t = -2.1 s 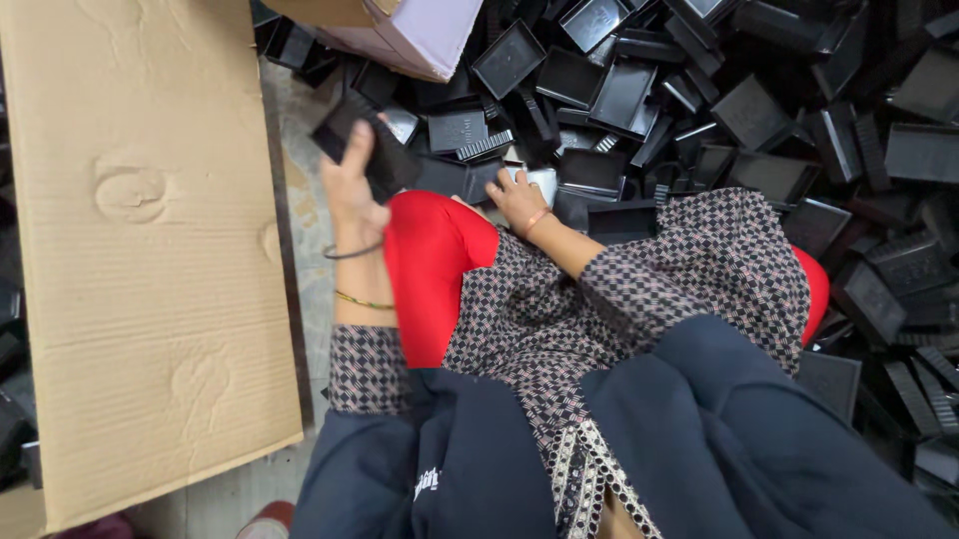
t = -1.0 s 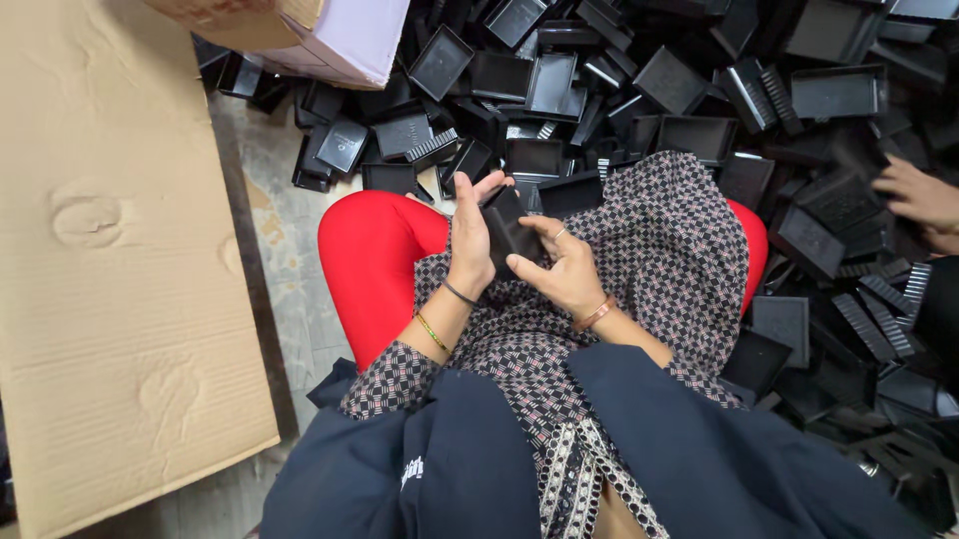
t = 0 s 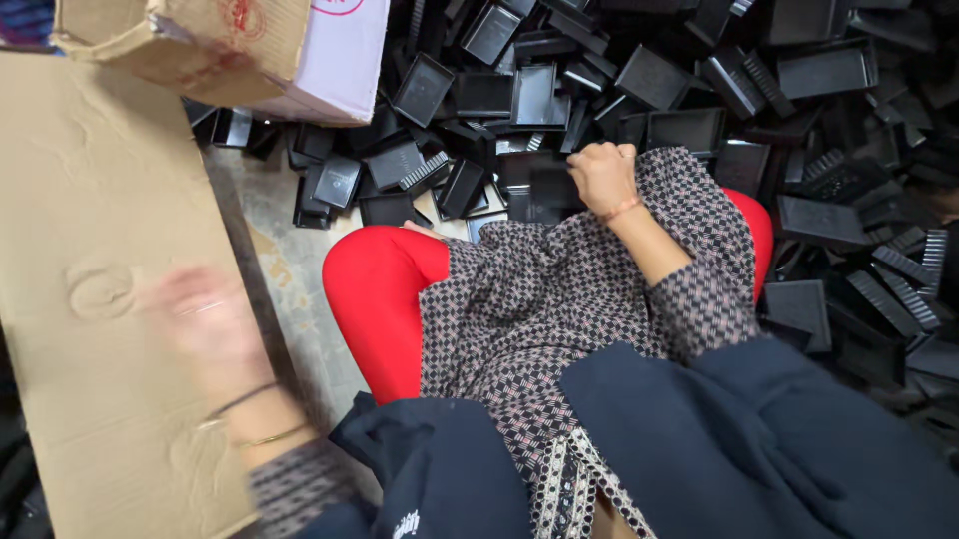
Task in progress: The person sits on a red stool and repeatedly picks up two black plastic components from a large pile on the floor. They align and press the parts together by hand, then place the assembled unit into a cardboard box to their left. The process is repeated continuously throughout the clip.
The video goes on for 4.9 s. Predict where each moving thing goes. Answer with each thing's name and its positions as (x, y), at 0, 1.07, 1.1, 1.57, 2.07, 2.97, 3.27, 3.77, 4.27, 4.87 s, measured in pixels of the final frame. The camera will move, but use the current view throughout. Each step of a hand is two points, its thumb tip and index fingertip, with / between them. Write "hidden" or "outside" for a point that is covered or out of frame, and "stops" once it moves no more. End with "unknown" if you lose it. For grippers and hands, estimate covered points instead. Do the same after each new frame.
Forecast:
black plastic case half: (554, 186) (489, 220) (489, 221) (473, 237) (61, 351) hidden hidden hidden hidden hidden
black ribbed plastic case half: (518, 168) (506, 201) (511, 199) (482, 230) (61, 336) hidden hidden hidden hidden hidden
black plastic case half: hidden (534, 182) (534, 182) (534, 182) (523, 201) (425, 242) (468, 261) (489, 248) (480, 266) (435, 294)
black ribbed plastic case half: (460, 189) (460, 189) (460, 189) (460, 189) (460, 189) (459, 193) (492, 205) (497, 226) (483, 256) (440, 282)
left hand: (157, 297)/(175, 271) (446, 179)/(487, 165) (444, 180)/(486, 166) (419, 189)/(467, 186) (5, 393)/(56, 301) (399, 224)/(406, 205) (457, 211)/(470, 208) (436, 193)/(477, 180) (451, 237)/(454, 242) (426, 261)/(412, 285)
right hand: (568, 170)/(568, 167) (512, 227)/(516, 196) (512, 227)/(517, 194) (495, 271)/(495, 218) (517, 199)/(525, 181) (465, 197)/(460, 189) (505, 202)/(500, 174) (506, 256)/(505, 212) (500, 290)/(502, 259) (462, 307)/(459, 289)

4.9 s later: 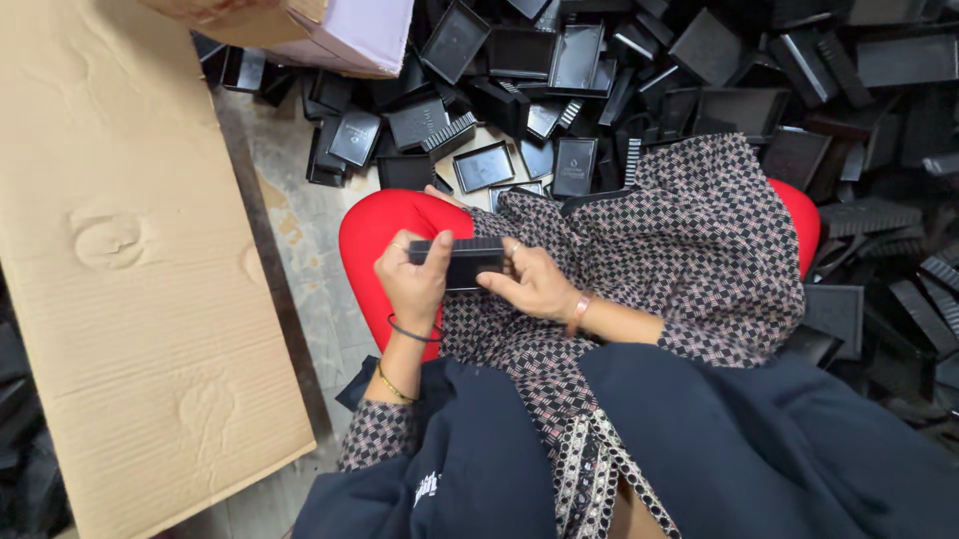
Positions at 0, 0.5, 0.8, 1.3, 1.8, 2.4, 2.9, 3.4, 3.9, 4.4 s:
black plastic case half: (482, 166) (479, 164) (480, 161) (415, 191) (489, 191) (454, 213) (563, 111) (539, 136) (501, 125) hidden
black plastic case half: hidden hidden hidden hidden hidden (537, 135) (585, 111) (556, 125) (512, 132) hidden
left hand: (445, 230)/(427, 254) (53, 312)/outside (352, 165)/(312, 156) (389, 177)/(382, 144) (480, 147)/(480, 140) (439, 168)/(436, 158) (584, 115)/(562, 91) (492, 81)/(538, 69) (520, 111)/(498, 56) (42, 253)/(7, 285)
right hand: (478, 281)/(476, 262) (503, 169)/(498, 172) (501, 167)/(501, 168) (497, 192)/(492, 169) (516, 163)/(510, 153) (533, 118)/(549, 96) (584, 129)/(599, 98) (550, 165)/(562, 120) (537, 149)/(532, 124) (473, 194)/(481, 190)

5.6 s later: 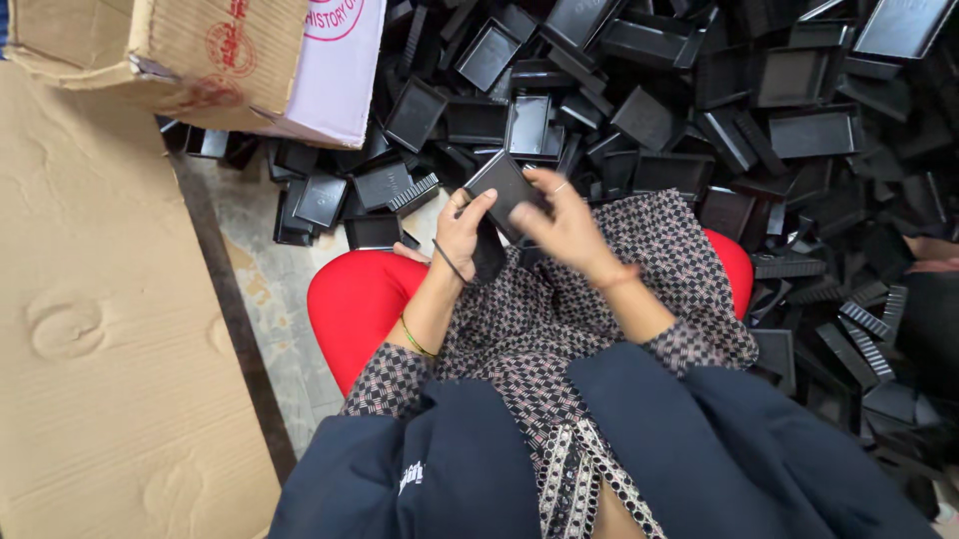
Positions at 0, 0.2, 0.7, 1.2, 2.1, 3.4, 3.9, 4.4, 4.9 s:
black plastic case half: (485, 252) (481, 229) (472, 226) (478, 229) (479, 234) (423, 268) hidden hidden hidden
black plastic case half: (505, 192) (508, 200) (492, 218) (488, 223) (488, 229) (428, 259) hidden hidden hidden
glossy black plastic tray: (527, 126) (527, 126) (527, 126) (527, 126) (527, 126) (527, 126) (529, 123) (530, 130) (516, 179)
left hand: (489, 194)/(494, 191) (446, 179)/(468, 170) (417, 181)/(466, 169) (489, 214)/(464, 175) (490, 220)/(461, 180) (404, 255)/(387, 244) (90, 295)/(46, 305) (467, 182)/(470, 186) (443, 186)/(422, 171)
right hand: (514, 216)/(527, 164) (498, 234)/(516, 176) (491, 255)/(498, 206) (487, 263)/(493, 213) (493, 276)/(499, 224) (468, 258)/(461, 241) (538, 149)/(523, 129) (539, 169)/(542, 162) (521, 200)/(522, 187)

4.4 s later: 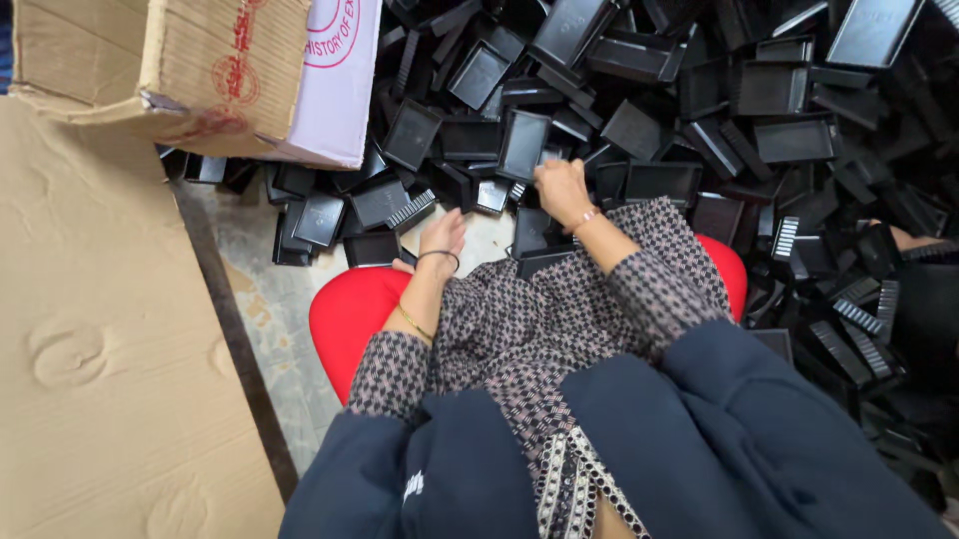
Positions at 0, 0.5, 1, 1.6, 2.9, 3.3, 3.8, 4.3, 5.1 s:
black plastic case half: hidden (437, 232) (452, 245) (479, 248) hidden hidden hidden hidden hidden
glossy black plastic tray: (523, 145) (512, 194) hidden hidden hidden hidden hidden hidden hidden
black plastic case half: hidden hidden hidden hidden (449, 216) (441, 220) (426, 281) (474, 245) (353, 257)
black ribbed plastic case half: hidden hidden hidden hidden hidden hidden (457, 216) (496, 215) (357, 249)
left hand: (463, 198)/(465, 201) (439, 203)/(418, 188) (425, 191)/(433, 201) (439, 193)/(481, 186) (81, 387)/(124, 332) (437, 208)/(417, 179) (407, 228)/(418, 233) (430, 195)/(478, 184) (284, 261)/(270, 272)
right hand: (533, 182)/(536, 176) (517, 213)/(517, 201) (462, 175)/(467, 167) (497, 237)/(512, 209) (460, 250)/(460, 250) (452, 206)/(449, 204) (473, 222)/(470, 215) (497, 239)/(502, 195) (471, 248)/(473, 227)

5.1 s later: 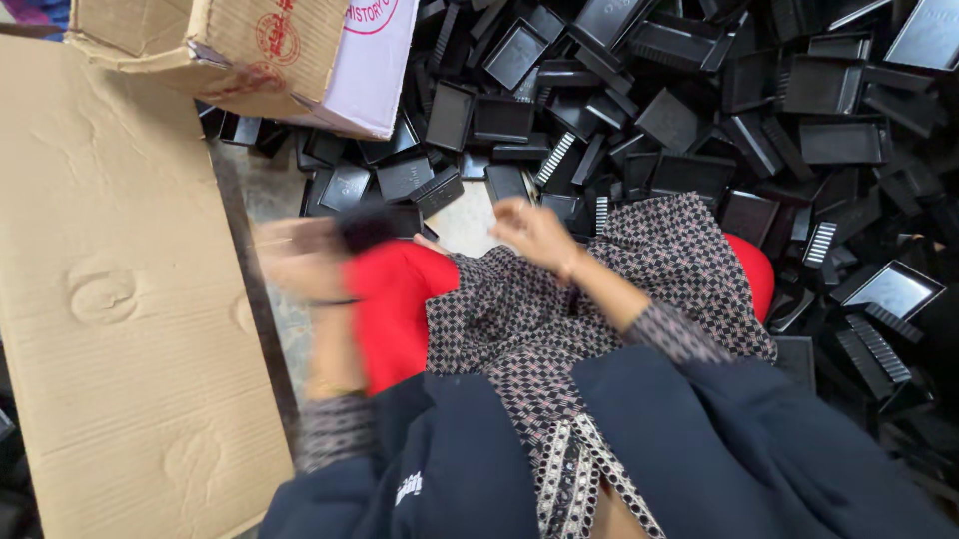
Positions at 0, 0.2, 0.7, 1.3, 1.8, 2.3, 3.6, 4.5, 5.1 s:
black plastic case half: (375, 231) (36, 324) hidden hidden hidden hidden hidden hidden hidden
black ribbed plastic case half: (379, 222) (35, 309) hidden hidden hidden hidden hidden hidden hidden
black plastic case half: (506, 184) (502, 184) (491, 216) (461, 234) (493, 242) (473, 222) hidden hidden hidden
black plastic case half: hidden hidden hidden (501, 203) (514, 198) (480, 211) hidden hidden hidden
black plastic case half: hidden hidden hidden (296, 271) (296, 271) (296, 271) (306, 237) hidden hidden
left hand: (309, 226)/(294, 237) outside/(5, 299) (456, 190)/(481, 194) (450, 188)/(450, 186) (474, 183)/(493, 179) (477, 193)/(464, 162) (328, 222)/(292, 240) (246, 230)/(199, 236) (538, 190)/(517, 160)
right hand: (492, 231)/(496, 210) (483, 205)/(510, 169) (506, 206)/(490, 209) (493, 209)/(492, 206) (505, 227)/(523, 177) (498, 233)/(495, 195) (524, 218)/(521, 211) (562, 164)/(605, 133) (572, 223)/(579, 192)

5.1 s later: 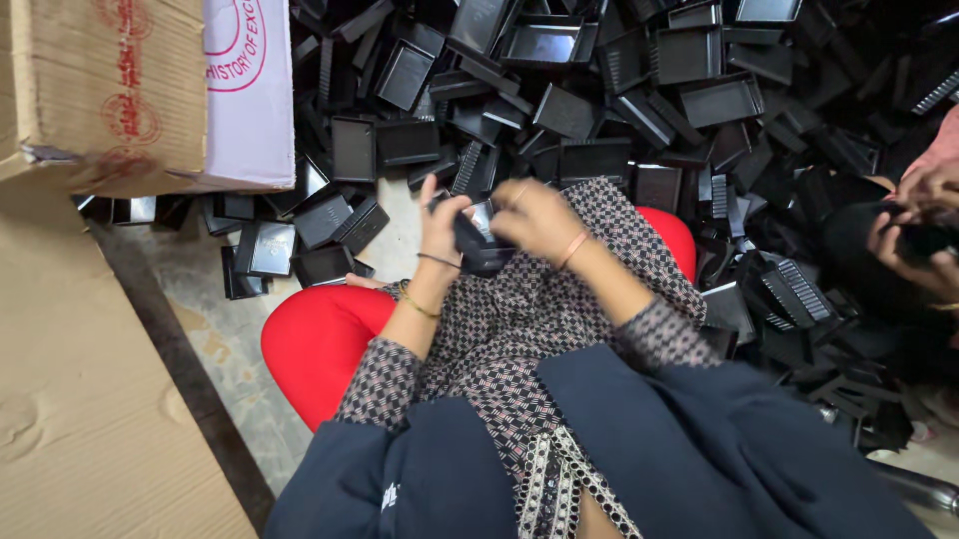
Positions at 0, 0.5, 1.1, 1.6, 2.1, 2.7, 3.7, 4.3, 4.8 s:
black plastic case half: (474, 244) (484, 235) (466, 242) (434, 268) hidden hidden hidden hidden hidden
black ribbed plastic case half: hidden (496, 190) (475, 224) (437, 256) hidden hidden hidden hidden hidden
black plastic case half: hidden hidden hidden hidden hidden (510, 179) (443, 242) (415, 245) outside
black ribbed plastic case half: hidden hidden hidden hidden hidden hidden (451, 209) (425, 235) outside
left hand: (465, 201)/(439, 176) (434, 178)/(474, 168) (415, 188)/(454, 174) (393, 234)/(392, 249) outside (310, 258)/(298, 248) (415, 198)/(443, 193) (361, 204)/(409, 193) outside
right hand: (505, 225)/(504, 194) (510, 206)/(521, 179) (475, 249)/(479, 211) (454, 277)/(459, 255) (484, 170)/(500, 142) (494, 177)/(500, 163) (456, 240)/(467, 213) (443, 285)/(443, 233) (461, 195)/(451, 174)

